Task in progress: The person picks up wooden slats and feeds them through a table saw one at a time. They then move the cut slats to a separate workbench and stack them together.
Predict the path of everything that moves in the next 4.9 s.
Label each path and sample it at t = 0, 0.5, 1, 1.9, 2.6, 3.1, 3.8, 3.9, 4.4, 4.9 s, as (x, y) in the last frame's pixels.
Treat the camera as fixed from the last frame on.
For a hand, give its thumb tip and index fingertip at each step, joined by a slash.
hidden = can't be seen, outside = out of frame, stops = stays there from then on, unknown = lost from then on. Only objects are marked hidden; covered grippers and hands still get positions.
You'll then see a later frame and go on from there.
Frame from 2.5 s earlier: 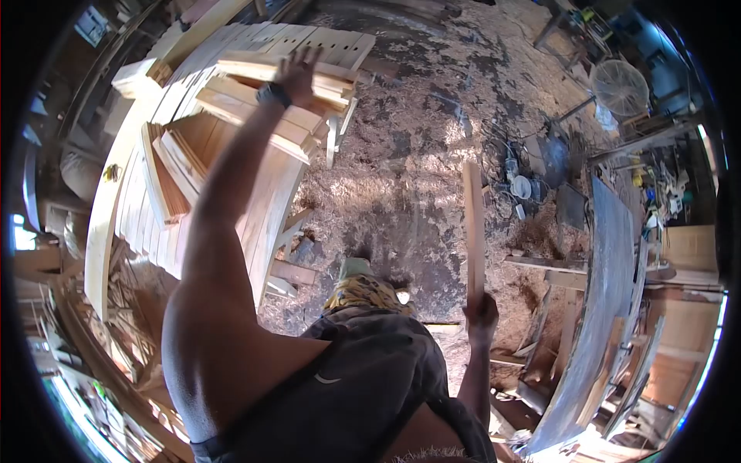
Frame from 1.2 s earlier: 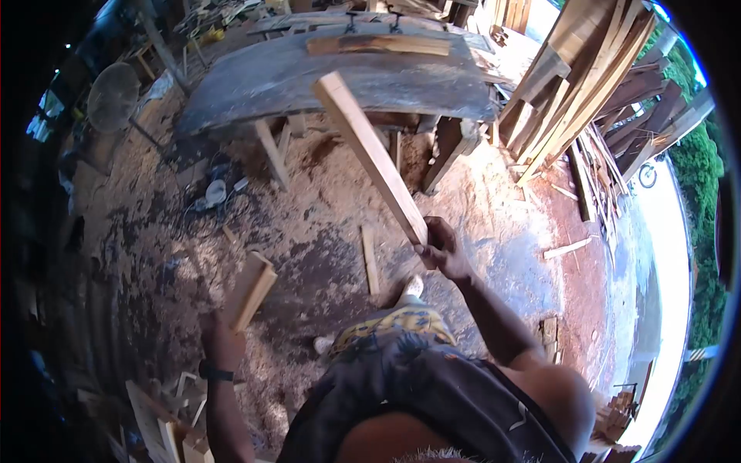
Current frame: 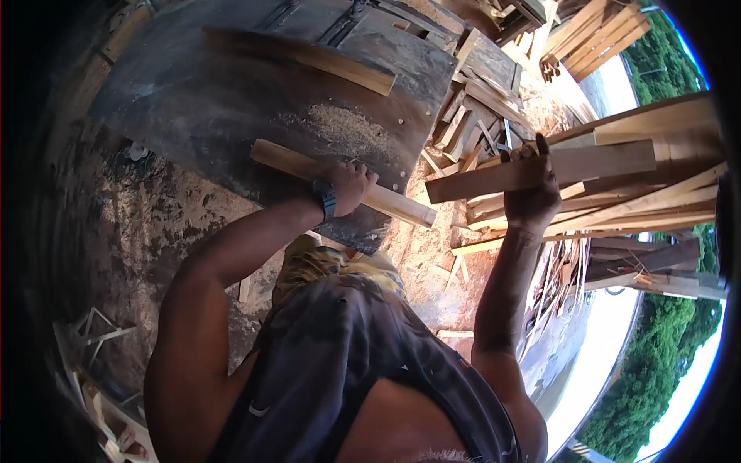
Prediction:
pinkish-brown wooden slat: (538, 169) (440, 34) (318, 16) (288, 17) (273, 17) (252, 13) outside outside (296, 15) (296, 8)
left hand: (353, 193)/(361, 174) (366, 132)/(356, 103) (338, 31)/(319, 20) (301, 24)/(290, 23) (281, 20)/(271, 17) (263, 15)/(253, 15) (231, 12)/(217, 10) (214, 11)/(223, 19) outside (309, 22)/(293, 12)
right hand: (554, 170)/(535, 130) (462, 17)/(443, 12) outside outside outside outside outside outside outside outside

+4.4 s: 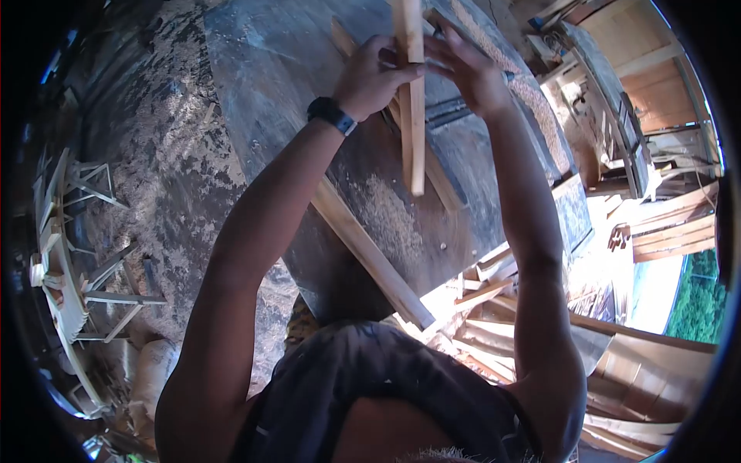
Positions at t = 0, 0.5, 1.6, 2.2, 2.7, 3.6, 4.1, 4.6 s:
pinkish-brown wooden slat: (411, 81) (419, 70) (387, 43) (420, 7) (494, 175) (515, 172) hidden hidden
yellowish wooden slat: (361, 247) (361, 247) (361, 247) (361, 247) (364, 238) (445, 110) (421, 80) (404, 70)
left hand: (420, 64)/(407, 52) (422, 94)/(414, 70) (394, 56)/(379, 42) (375, 28)/outside (369, 248)/(385, 234) (449, 167)/(441, 132) (435, 109)/(424, 88) (420, 85)/(410, 69)
right hand: (446, 38)/(431, 29) (416, 20)/(414, 35) outside/(387, 3) outside (538, 226)/(523, 211) (444, 114)/(435, 115) (425, 45)/(418, 55) (407, 21)/(407, 28)

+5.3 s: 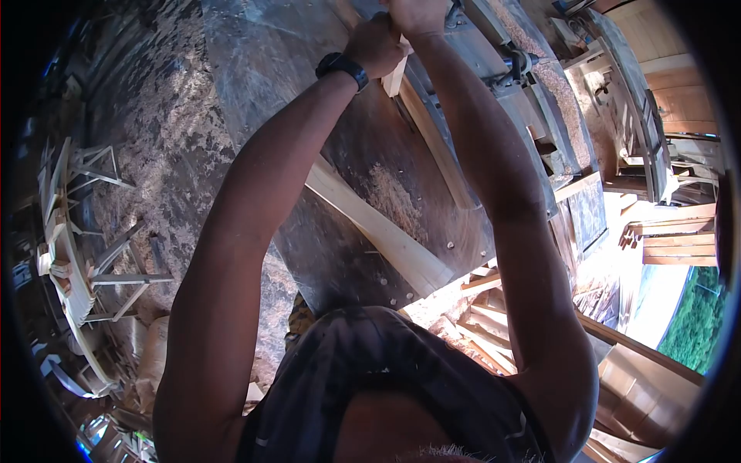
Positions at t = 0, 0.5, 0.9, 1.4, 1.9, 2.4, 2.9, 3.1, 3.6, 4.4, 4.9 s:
yellowish wooden slat: (401, 30) outside (367, 92) (433, 53) (433, 58) (434, 57) (417, 40) (410, 34) (387, 9) (512, 144) (526, 182)
pale cream wooden slat: (373, 225) (373, 225) (373, 225) (373, 225) (373, 225) (373, 225) (373, 225) (373, 225) (373, 225) (370, 206) (435, 175)
left hand: (410, 43)/(398, 26) (373, 2)/outside (313, 18)/(349, 26) (437, 80)/(423, 59) (439, 75)/(423, 54) (438, 73)/(424, 53) (427, 54)/(408, 33) (419, 46)/(400, 26) (393, 18)/(380, 5) (372, 219)/(380, 191) (380, 194)/(384, 162)
right hand: outside outside (332, 87)/(316, 46) (411, 10)/(415, 8) (422, 7)/(422, 19) (425, 7)/(425, 18) outside/(409, 3) outside outside (486, 115)/(504, 102) (526, 169)/(515, 137)

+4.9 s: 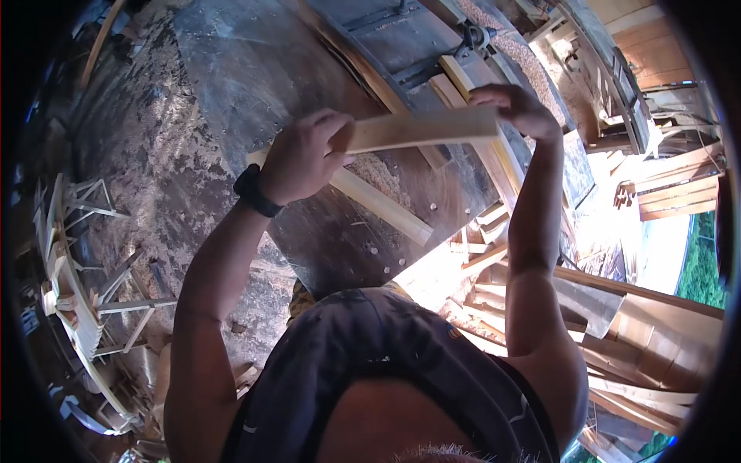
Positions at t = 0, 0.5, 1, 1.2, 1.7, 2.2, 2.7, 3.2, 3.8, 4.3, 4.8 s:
pale cream wooden slat: (399, 131) (375, 33) (375, 36) (375, 37) (371, 31) (358, 21) (343, 10) outside (347, 15) (368, 22) (364, 19)
left hand: (349, 149)/(348, 120) (395, 51)/(380, 29) (392, 48)/(380, 28) (392, 49)/(381, 29) (382, 38)/(377, 18) (368, 26)/(359, 13) (356, 18)/(343, 4) outside (376, 33)/(358, 19) (392, 43)/(375, 23) (384, 36)/(363, 19)
right hand: (486, 115)/(470, 90) outside outside outside outside outside outside outside outside outside outside

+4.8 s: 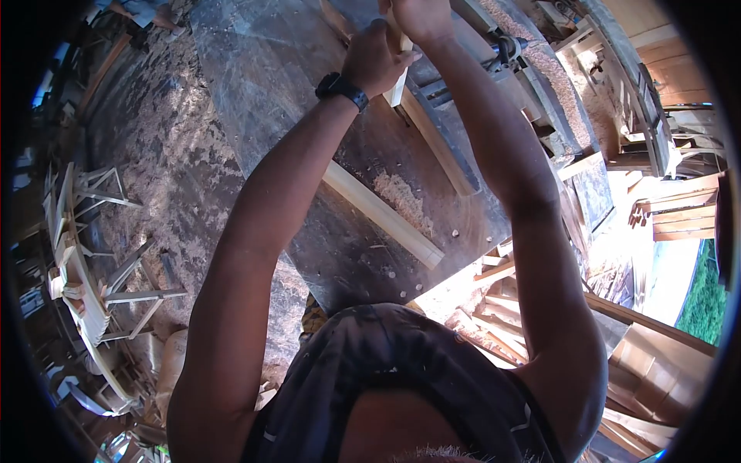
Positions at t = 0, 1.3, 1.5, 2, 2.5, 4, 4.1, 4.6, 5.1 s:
pale cream wooden slat: (401, 37) outside (544, 60) (508, 127) (514, 116) stops
light yellow wooden slat: (373, 206) (373, 206) (373, 206) (363, 199) (401, 184) (416, 59) (421, 55) (409, 44) (398, 38)
left hand: (417, 50)/(395, 30) outside (379, 173)/(378, 135) (365, 213)/(381, 195) (397, 198)/(416, 176) (410, 74)/(423, 51) (423, 78)/(426, 59) (431, 63)/(412, 44) (413, 42)/(394, 29)
right hand: outside outside outside (489, 91)/(514, 81) (496, 147)/(501, 112) (404, 20)/(400, 4) (414, 6)/outside outside outside

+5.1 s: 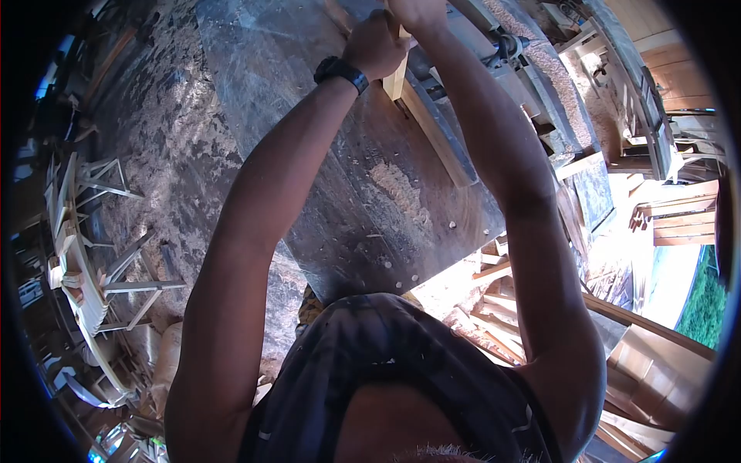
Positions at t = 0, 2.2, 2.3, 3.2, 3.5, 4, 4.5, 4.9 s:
light yellow wooden slat: (398, 31) (417, 47) (420, 44) (400, 31) (397, 28) (383, 16) outside (195, 167)
left hand: (411, 35)/(394, 22) (432, 73)/(422, 50) (431, 66)/(416, 40) (418, 44)/(401, 27) (408, 38)/(391, 20) (398, 24)/(377, 8) outside (189, 152)/(192, 149)
right hand: outside (400, 1)/(402, 4) outside/(406, 4) outside outside outside outside (510, 122)/(528, 101)

